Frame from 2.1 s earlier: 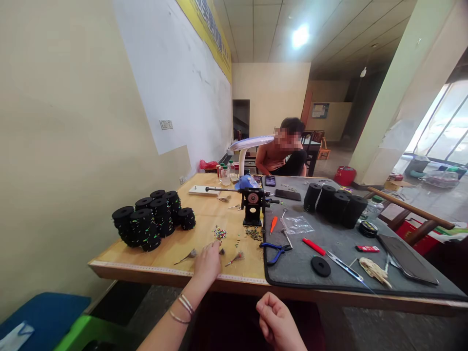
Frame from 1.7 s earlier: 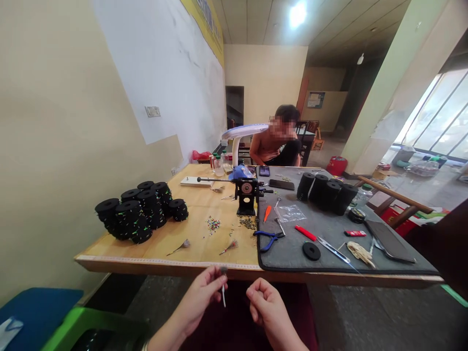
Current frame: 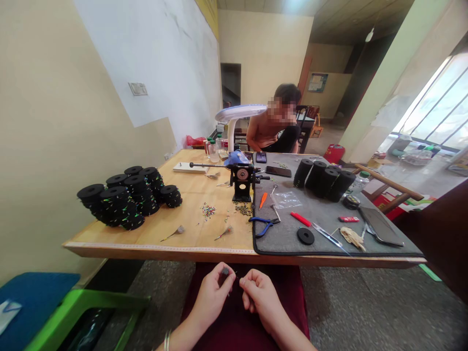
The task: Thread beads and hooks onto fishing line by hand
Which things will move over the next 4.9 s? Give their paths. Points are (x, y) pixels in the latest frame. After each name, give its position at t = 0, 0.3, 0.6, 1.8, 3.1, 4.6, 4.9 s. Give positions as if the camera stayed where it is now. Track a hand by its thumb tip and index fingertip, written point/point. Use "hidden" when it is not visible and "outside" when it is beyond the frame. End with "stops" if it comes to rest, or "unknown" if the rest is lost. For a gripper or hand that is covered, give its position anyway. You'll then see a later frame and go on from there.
grey bead-stopper bundle with white stem: (226, 274) (227, 276) (228, 279) (231, 283) (218, 282) hidden (197, 231)
left hand: (237, 273)/(233, 280) (234, 275)/(234, 280) (232, 278)/(233, 282) (242, 284)/(242, 291) (233, 272)/(234, 277) (215, 224)/(217, 223) (228, 214)/(229, 215)
right hand: (239, 276)/(245, 286) (239, 276)/(245, 287) (238, 277)/(245, 287) (243, 272)/(248, 280) (247, 282)/(252, 289) (248, 263)/(251, 270) (249, 264)/(250, 270)

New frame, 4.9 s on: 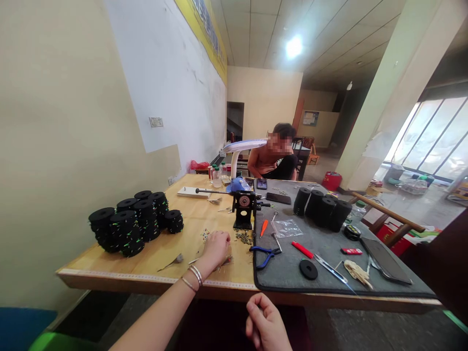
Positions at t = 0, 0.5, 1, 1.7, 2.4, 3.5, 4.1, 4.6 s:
left hand: (229, 242)/(230, 242) (228, 238)/(230, 242) (238, 306)/(233, 306) (238, 306)/(233, 307) (237, 308)/(235, 311) (237, 287)/(231, 296) (234, 289)/(229, 302) (238, 309)/(236, 322)
right hand: (250, 299)/(250, 308) (253, 303)/(252, 309) (238, 315)/(241, 328) (235, 313)/(241, 327) (237, 310)/(241, 323) (249, 316)/(247, 324) (285, 309)/(278, 303) (235, 322)/(236, 328)

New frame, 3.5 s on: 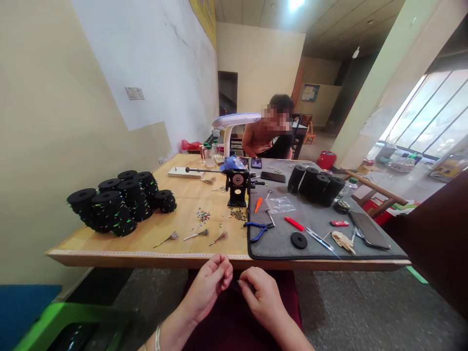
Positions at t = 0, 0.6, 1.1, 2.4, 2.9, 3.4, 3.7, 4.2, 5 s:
grey bead-stopper bundle with white stem: (199, 234) (199, 234) (199, 234) (233, 289) (234, 289) (234, 288) (234, 286) (228, 284) (224, 279)
left hand: (231, 260)/(226, 267) (227, 261)/(223, 273) (232, 278)/(230, 289) (235, 289)/(231, 290) (238, 289)/(233, 291) (237, 289)/(233, 291) (238, 288)/(233, 290) (235, 281)/(231, 287) (233, 278)/(229, 284)
right hand: (243, 282)/(241, 289) (277, 274)/(270, 270) (229, 288)/(230, 293) (233, 278)/(238, 287) (234, 278)/(238, 287) (233, 278)/(237, 287) (234, 277)/(239, 287) (235, 279)/(239, 291) (232, 288)/(236, 299)

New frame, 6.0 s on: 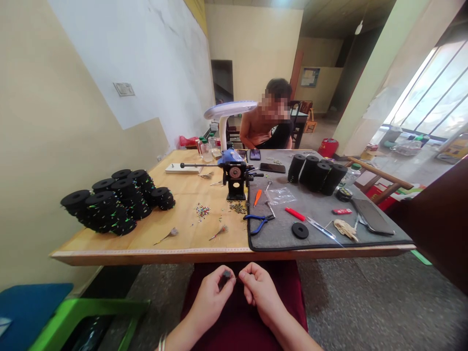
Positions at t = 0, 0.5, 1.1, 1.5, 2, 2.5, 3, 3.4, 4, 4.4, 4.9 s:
grey bead-stopper bundle with white stem: (227, 276) (219, 276) (213, 266) (202, 277) (210, 272) (194, 240) (194, 234) stops
orange-brown bead-stopper bundle with thin dark stem: (220, 231) (220, 231) (220, 231) (220, 231) (220, 231) (220, 231) (222, 229) (228, 248) (234, 270) (234, 269) (226, 268)
left hand: (236, 277)/(235, 284) (231, 270)/(232, 274) (220, 256)/(222, 253) (224, 270)/(223, 271) (234, 270)/(229, 280) (205, 237)/(207, 236) (220, 231)/(221, 229) (230, 247)/(227, 253) (239, 272)/(232, 280) (241, 272)/(235, 272) (238, 268)/(235, 273)
right hand: (239, 269)/(243, 279) (233, 279)/(237, 283) (239, 286)/(243, 287) (239, 280)/(244, 285) (232, 281)/(233, 275) (235, 269)/(241, 275) (241, 265)/(245, 271) (243, 264)/(246, 271) (236, 266)/(242, 273) (238, 265)/(243, 273) (239, 270)/(244, 280)

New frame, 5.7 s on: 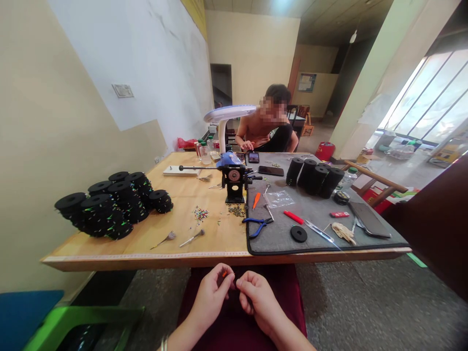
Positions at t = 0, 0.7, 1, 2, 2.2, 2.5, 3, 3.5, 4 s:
orange-brown bead-stopper bundle with thin dark stem: (224, 274) (229, 281) (229, 281) (210, 284) (212, 276) (214, 265) (217, 248) (220, 235) (220, 235)
left hand: (237, 274)/(233, 279) (237, 279)/(237, 285) (240, 278)/(239, 285) (223, 263)/(225, 265) (234, 268)/(232, 275) (235, 266)/(231, 274) (231, 259)/(233, 263) (207, 228)/(213, 214) (199, 239)/(201, 234)
right hand: (236, 277)/(240, 288) (244, 269)/(247, 279) (241, 270)/(245, 278) (244, 278)/(247, 283) (242, 280)/(245, 286) (239, 277)/(238, 282) (236, 272)/(243, 279) (246, 269)/(248, 275) (239, 273)/(243, 279)

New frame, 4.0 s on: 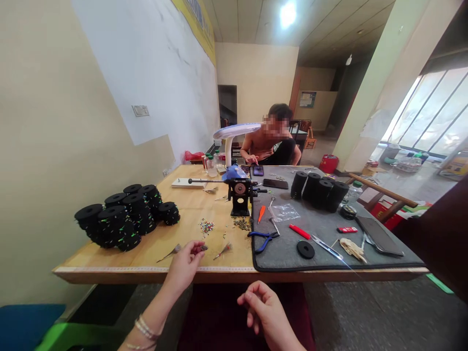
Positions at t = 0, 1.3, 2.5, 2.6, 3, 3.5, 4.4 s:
grey bead-stopper bundle with white stem: (197, 251) (236, 302) (228, 295) (229, 295) (230, 296) (229, 295) (235, 304)
left hand: (205, 252)/(207, 247) (245, 299)/(241, 303) (242, 294)/(237, 300) (242, 295)/(238, 301) (242, 296)/(239, 302) (242, 295)/(238, 300) (245, 298)/(241, 306)
right hand: (246, 291)/(249, 297) (242, 291)/(248, 300) (239, 308)/(244, 317) (240, 306)/(245, 316) (240, 304)/(247, 314) (240, 308)/(245, 317) (249, 290)/(253, 301)

